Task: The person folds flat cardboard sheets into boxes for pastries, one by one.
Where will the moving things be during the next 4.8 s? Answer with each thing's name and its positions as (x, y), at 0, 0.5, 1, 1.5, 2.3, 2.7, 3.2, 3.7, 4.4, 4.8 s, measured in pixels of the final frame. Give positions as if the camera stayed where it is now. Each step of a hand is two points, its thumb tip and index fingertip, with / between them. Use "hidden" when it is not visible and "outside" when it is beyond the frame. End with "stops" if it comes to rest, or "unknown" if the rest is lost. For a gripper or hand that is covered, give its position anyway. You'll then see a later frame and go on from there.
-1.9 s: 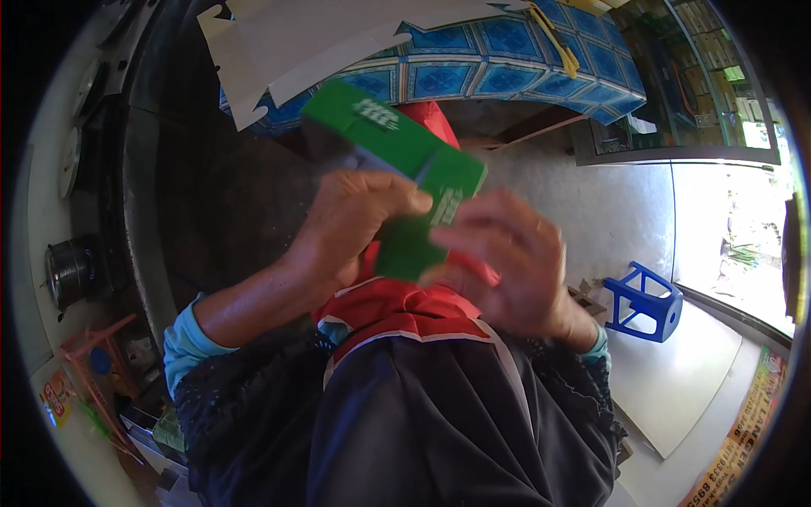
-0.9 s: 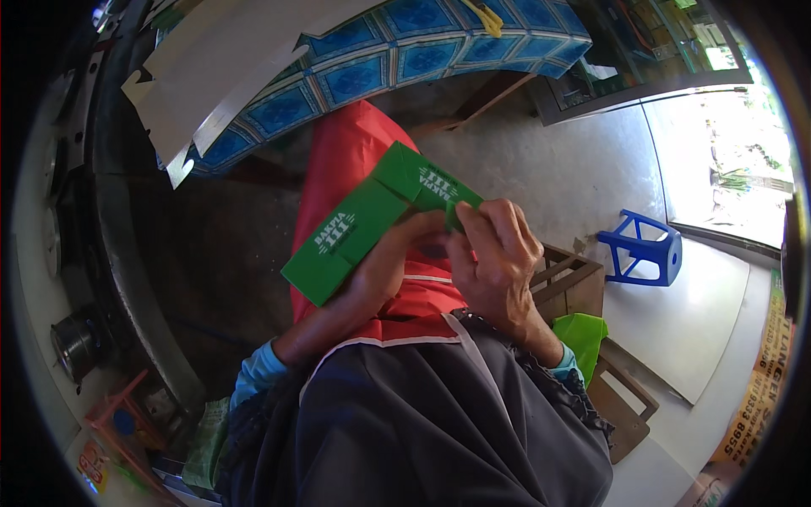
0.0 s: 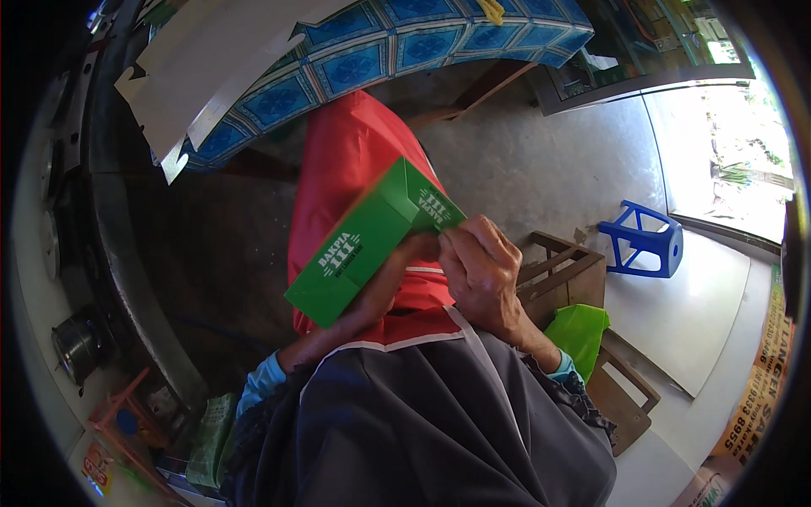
green and yellow pastry box: (378, 232) (354, 232) (310, 200) (316, 192) (336, 204) (341, 212) (312, 187) (305, 192) (341, 211) (354, 220)
yellow utility knife: (489, 9) (489, 9) outside (434, 182) (431, 217) (431, 215) (528, 192) outside hidden hidden
left hand: (430, 238)/(443, 234) (398, 237)/(405, 225) (361, 206)/(354, 190) (377, 193)/(376, 181) (388, 227)/(390, 194) (398, 220)/(397, 196) (354, 184)/(364, 172) (352, 188)/(351, 169) (406, 202)/(417, 192) (412, 208)/(419, 199)
right hand: (449, 240)/(449, 230) (478, 146)/(475, 151) outside (464, 207)/(458, 163) (477, 260)/(453, 202) (479, 254)/(453, 198) (544, 226)/(538, 179) (450, 2)/outside (432, 210)/(429, 187) (440, 207)/(440, 187)

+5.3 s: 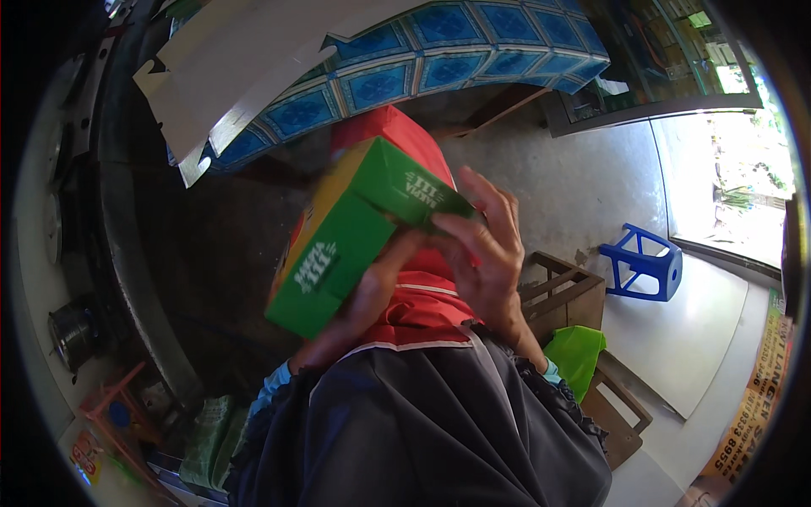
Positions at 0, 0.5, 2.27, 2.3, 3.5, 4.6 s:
green and yellow pastry box: (359, 226) (401, 180) (410, 288) (410, 288) (388, 241) (412, 235)
left hand: (415, 238)/(422, 221) (300, 254)/(261, 202) (343, 305)/(353, 248) (347, 308)/(354, 251) (355, 255)/(351, 206) (371, 236)/(334, 178)
right hand: (434, 243)/(443, 213) (462, 225)/(453, 217) (444, 295)/(436, 246) (446, 300)/(438, 244) (448, 245)/(440, 199) (459, 235)/(438, 187)

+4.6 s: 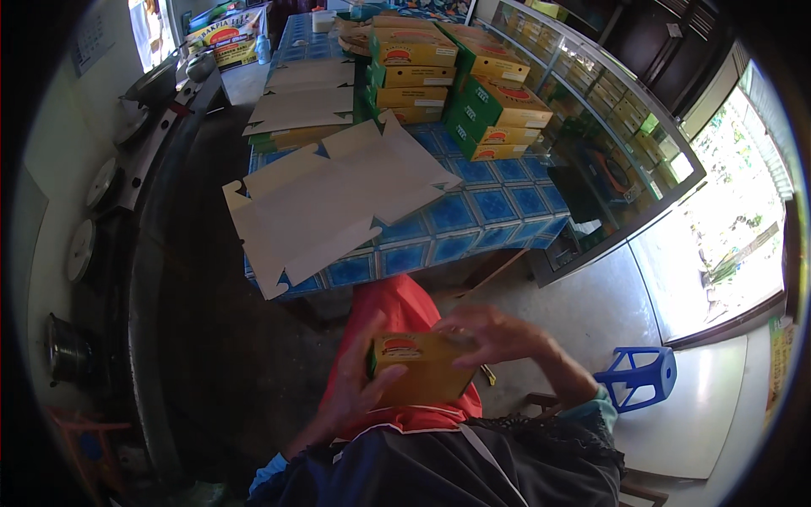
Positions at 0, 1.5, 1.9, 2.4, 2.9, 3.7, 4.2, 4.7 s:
green and yellow pastry box: (421, 368) (516, 51) hidden hidden hidden (465, 34) stops
yellow utility knife: (489, 374) (489, 374) (489, 374) (489, 374) (467, 375) (548, 245) (519, 226) (479, 202)
cardboard box blank, printed green and yellow: (336, 200) (336, 200) (336, 200) (336, 200) (336, 200) (336, 200) (327, 203) (316, 204)
left hand: (395, 361)/(371, 320) (384, 335)/(383, 322) (373, 330)/(376, 322) (391, 325)/(381, 319) (414, 333)/(399, 318) (394, 345)/(389, 332) (358, 346)/(356, 337) (275, 280)/(248, 263)
right hand: (455, 363)/(441, 331) (502, 52)/(500, 30) (523, 352)/(523, 353) (465, 385)/(464, 387) (459, 383)/(459, 383) (541, 250)/(548, 240) (447, 173)/(449, 162) (427, 168)/(433, 155)

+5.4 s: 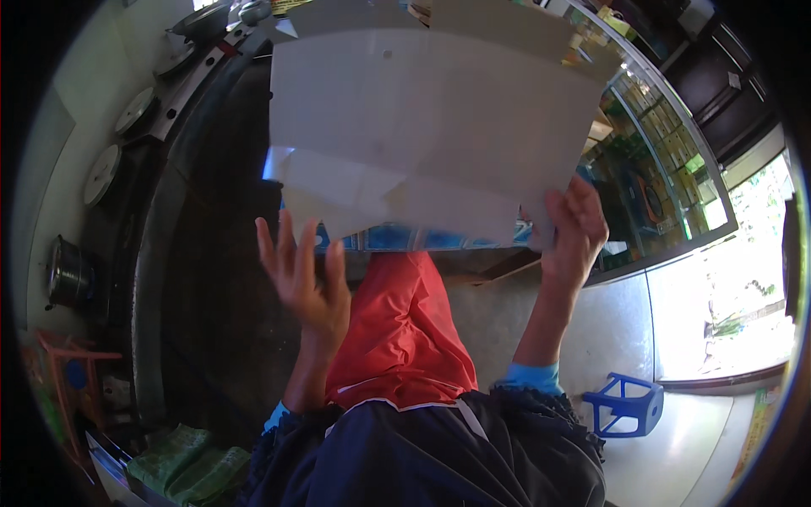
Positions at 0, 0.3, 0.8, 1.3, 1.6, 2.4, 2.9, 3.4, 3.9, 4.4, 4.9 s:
cardboard box blank, printed green and yellow: (424, 120) (346, 324) (368, 320) (373, 325) (373, 339) (359, 347) (365, 299) (369, 307) (411, 336) (408, 334) (401, 334)
left hand: (333, 249)/(310, 224) (386, 309)/(384, 300) (409, 282)/(411, 290) (415, 330)/(415, 322) (427, 347)/(428, 341) (433, 351)/(437, 346) (421, 345)/(426, 329) (394, 357)/(401, 339) (403, 370)/(409, 367) (400, 371)/(407, 366) (395, 377)/(402, 375)
right hand: (546, 197)/(553, 181) (461, 337)/(463, 321) (466, 344)/(471, 335) (473, 345)/(478, 328) (459, 362)/(456, 346) (448, 362)/(451, 349) (428, 338)/(435, 315) (417, 327)/(394, 295) (466, 365)/(462, 342) (432, 367)/(440, 359) (430, 384)/(435, 379)

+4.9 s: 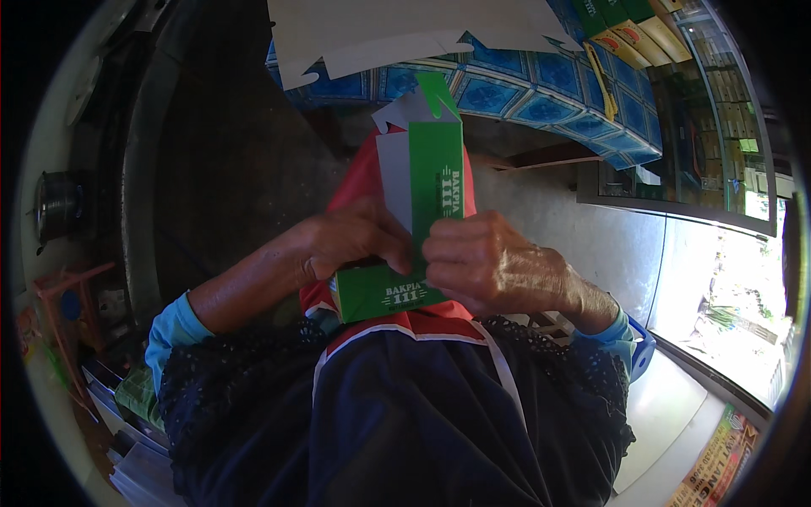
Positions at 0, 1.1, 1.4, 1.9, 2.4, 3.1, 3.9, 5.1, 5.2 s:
cardboard box blank, printed green and yellow: (418, 209) (403, 212) (410, 203) (411, 245) (405, 249) (398, 255) (393, 227) (372, 236) (372, 236)
left hand: (405, 266)/(413, 263) (409, 281)/(418, 277) (411, 220)/(426, 219) (412, 236)/(421, 230) (435, 238)/(446, 229) (435, 246)/(450, 235) (433, 358)/(432, 347) (438, 255)/(449, 250) (438, 258)/(449, 251)
right hand: (448, 283)/(457, 277) (432, 279)/(421, 265) (428, 268)/(421, 258) (483, 237)/(498, 190) (484, 235)/(497, 224) (472, 248)/(475, 245) (501, 181)/(505, 124) (462, 270)/(466, 245) (460, 268)/(466, 243)

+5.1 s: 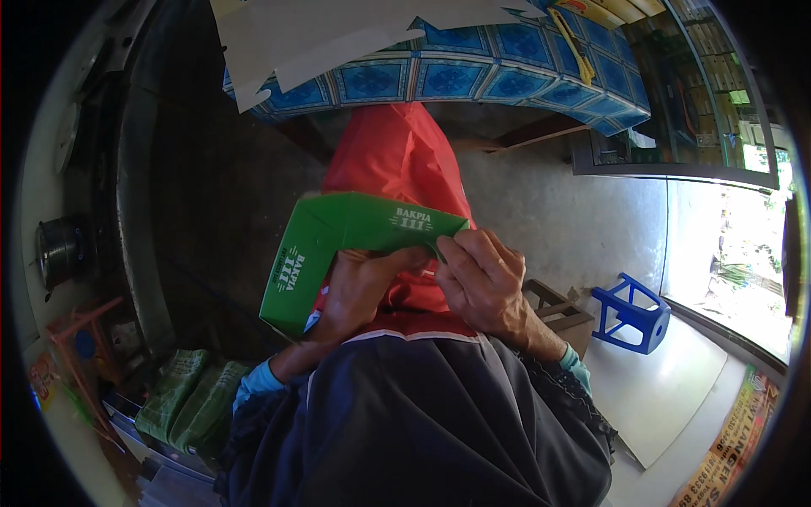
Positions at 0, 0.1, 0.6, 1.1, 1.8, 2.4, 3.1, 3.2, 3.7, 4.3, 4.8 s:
cardboard box blank, printed green and yellow: (348, 241) (349, 241) (340, 241) (338, 208) (405, 203) (382, 207) (383, 208) (373, 208) (407, 178) (405, 185) (379, 236)
left hand: (419, 252)/(429, 245) (419, 254)/(430, 246) (414, 256)/(425, 247) (424, 253)/(426, 231) (372, 283)/(384, 240) (391, 179)/(395, 162) (410, 215)/(406, 199) (400, 215)/(393, 194) (411, 202)/(443, 160) (411, 170)/(435, 148) (407, 239)/(420, 228)
right hand: (447, 263)/(445, 237) (445, 261)/(445, 236) (444, 260)/(440, 235) (422, 240)/(438, 229) (464, 221)/(454, 198) (420, 231)/(432, 177) (441, 215)/(432, 181) (430, 215)/(426, 187) (425, 188)/(479, 137) (413, 189)/(460, 149) (443, 206)/(437, 162)

